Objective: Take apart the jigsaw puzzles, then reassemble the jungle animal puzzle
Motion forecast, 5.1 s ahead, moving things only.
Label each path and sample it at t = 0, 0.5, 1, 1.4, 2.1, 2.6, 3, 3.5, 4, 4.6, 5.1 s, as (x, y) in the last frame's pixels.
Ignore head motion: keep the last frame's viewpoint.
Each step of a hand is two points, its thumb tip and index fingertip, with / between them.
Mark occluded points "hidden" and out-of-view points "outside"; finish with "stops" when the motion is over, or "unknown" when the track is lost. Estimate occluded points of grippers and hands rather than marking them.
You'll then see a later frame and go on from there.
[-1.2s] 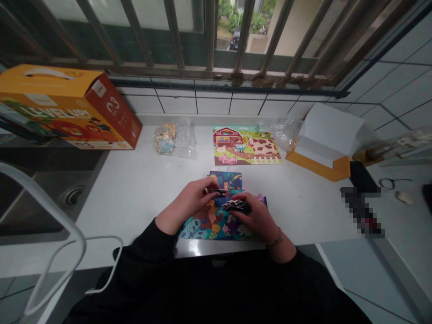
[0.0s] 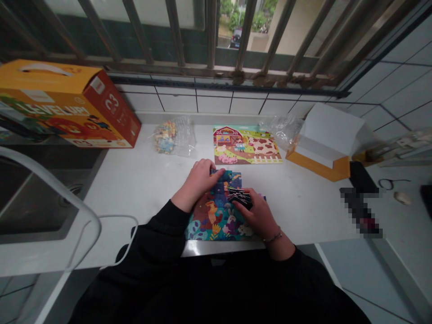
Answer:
stack of jigsaw pieces: (239, 197) (239, 201) (237, 204) (236, 204) (238, 189) (241, 183) (237, 184) (237, 184) (242, 181) (240, 182) (236, 185)
left hand: (222, 171)/(215, 172) (221, 190)/(222, 181) (221, 192)/(222, 189) (222, 182)/(222, 181) (224, 180)/(223, 177) (223, 176)/(220, 179) (218, 171)/(216, 177) (213, 167)/(212, 172) (220, 174)/(221, 178) (228, 184)/(227, 183) (224, 184)/(227, 181)
right hand: (235, 202)/(238, 193) (234, 205)/(236, 198) (233, 207)/(235, 202) (232, 209)/(234, 203) (234, 197)/(234, 190) (238, 184)/(237, 180) (234, 187)/(236, 183) (233, 187)/(236, 184) (240, 184)/(240, 180) (239, 185)/(243, 180) (229, 191)/(241, 178)

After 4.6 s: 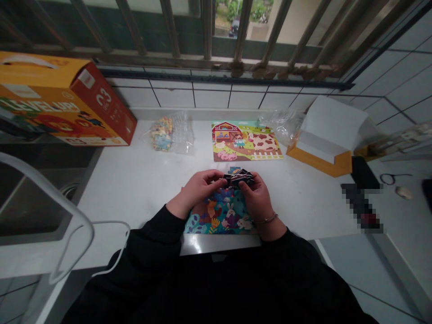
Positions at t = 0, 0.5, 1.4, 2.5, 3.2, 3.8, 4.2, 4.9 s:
stack of jigsaw pieces: (240, 179) (235, 182) (233, 193) (228, 204) (229, 205) (230, 201) (229, 202) (226, 200)
left hand: (227, 181)/(226, 181) (224, 181)/(227, 179) (222, 188)/(223, 179) (204, 200)/(201, 187) (212, 194)/(220, 190) (219, 207)/(223, 199) (222, 208)/(231, 198) (225, 208)/(227, 197)
right hand: (238, 183)/(243, 177) (228, 189)/(241, 175) (226, 199)/(230, 192) (222, 210)/(226, 201) (224, 212)/(226, 200) (226, 211)/(228, 195) (231, 211)/(232, 191) (233, 207)/(231, 191)

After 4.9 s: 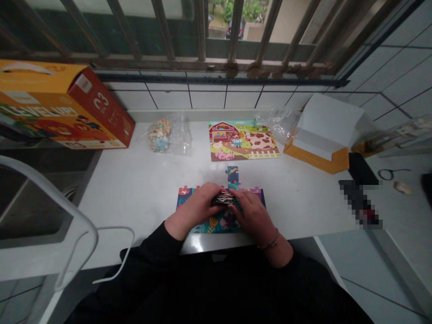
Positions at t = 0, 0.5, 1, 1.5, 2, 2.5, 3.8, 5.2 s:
stack of jigsaw pieces: (224, 199) (226, 198) (226, 197) (227, 197) (228, 200) stops
left hand: (223, 207)/(225, 196) (223, 206)/(227, 193) (224, 208)/(228, 186) (225, 209)/(228, 186) (223, 206)/(226, 198) (224, 205)/(231, 189) (223, 206)/(240, 187) (224, 206)/(231, 192)
right hand: (231, 206)/(228, 190) (234, 204)/(229, 188) (234, 206)/(231, 186) (235, 206)/(229, 191) (235, 207)/(231, 192) (236, 206)/(233, 191) (242, 210)/(239, 192) (245, 200)/(240, 196)

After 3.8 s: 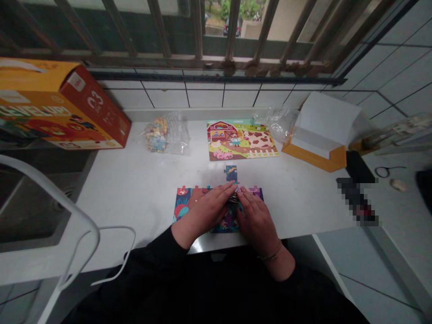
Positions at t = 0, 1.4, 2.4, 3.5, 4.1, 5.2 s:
stack of jigsaw pieces: (232, 198) (229, 197) (230, 196) (230, 195) (235, 168) (232, 174)
left hand: (222, 205)/(238, 186) (223, 205)/(230, 191) (226, 202)/(230, 189) (221, 203)/(227, 188) (223, 199)/(222, 187) (224, 199)/(221, 187)
right hand: (241, 209)/(237, 191) (243, 199)/(238, 195) (239, 208)/(236, 186) (232, 200)/(230, 191) (232, 170)/(235, 166) (229, 179)/(231, 174)

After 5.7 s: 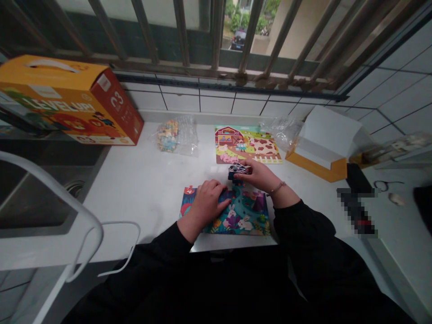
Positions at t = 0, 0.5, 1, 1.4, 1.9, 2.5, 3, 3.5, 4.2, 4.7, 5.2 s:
stack of jigsaw pieces: (239, 171) (243, 171) (253, 167) (277, 155) (264, 165) (245, 178) (245, 178) (243, 177) (257, 170) (246, 175) (237, 184)
jungle animal jigsaw puzzle: (226, 215) (226, 215) (222, 210) (218, 208) (203, 208) stops
left hand: (229, 201)/(226, 191) (233, 200)/(228, 186) (237, 211)/(234, 202) (238, 214)/(231, 209) (237, 209)/(234, 192) (232, 203)/(233, 186) (237, 202)/(234, 193) (237, 198)/(231, 191) (227, 187)/(226, 189) (230, 188)/(229, 188) (226, 189)/(231, 182)
right hand: (234, 177)/(235, 170) (239, 179)/(241, 171) (250, 175)/(252, 161) (278, 164)/(279, 149) (269, 165)/(262, 159) (243, 182)/(243, 176) (251, 174)/(249, 171) (248, 176)/(247, 171) (261, 170)/(259, 170) (247, 177)/(246, 174) (237, 188)/(235, 181)

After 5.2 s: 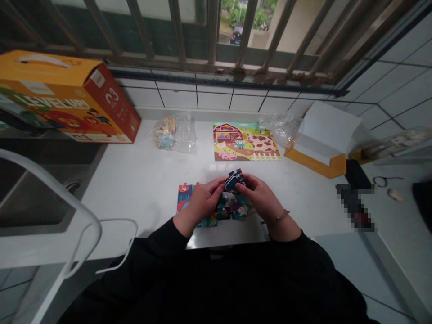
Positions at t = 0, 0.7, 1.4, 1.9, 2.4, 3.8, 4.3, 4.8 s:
stack of jigsaw pieces: (235, 181) (230, 206) (230, 205) (230, 202) (236, 194) (210, 197) stops
purple and teal jigsaw section: (244, 201) (244, 201) (244, 201) (244, 201) (244, 201) (244, 201) (244, 201) (243, 189)
left hand: (224, 186)/(229, 179) (217, 203)/(222, 195) (220, 186)/(218, 198) (216, 184)/(214, 186) (218, 185)/(216, 183) (217, 208)/(214, 192) (216, 209)/(213, 190) (217, 208)/(219, 194)
right hand: (235, 185)/(233, 178) (230, 211)/(228, 202) (233, 217)/(232, 198) (230, 213)/(232, 196) (237, 201)/(238, 188) (228, 201)/(230, 198) (224, 194)/(216, 191) (244, 199)/(249, 192)

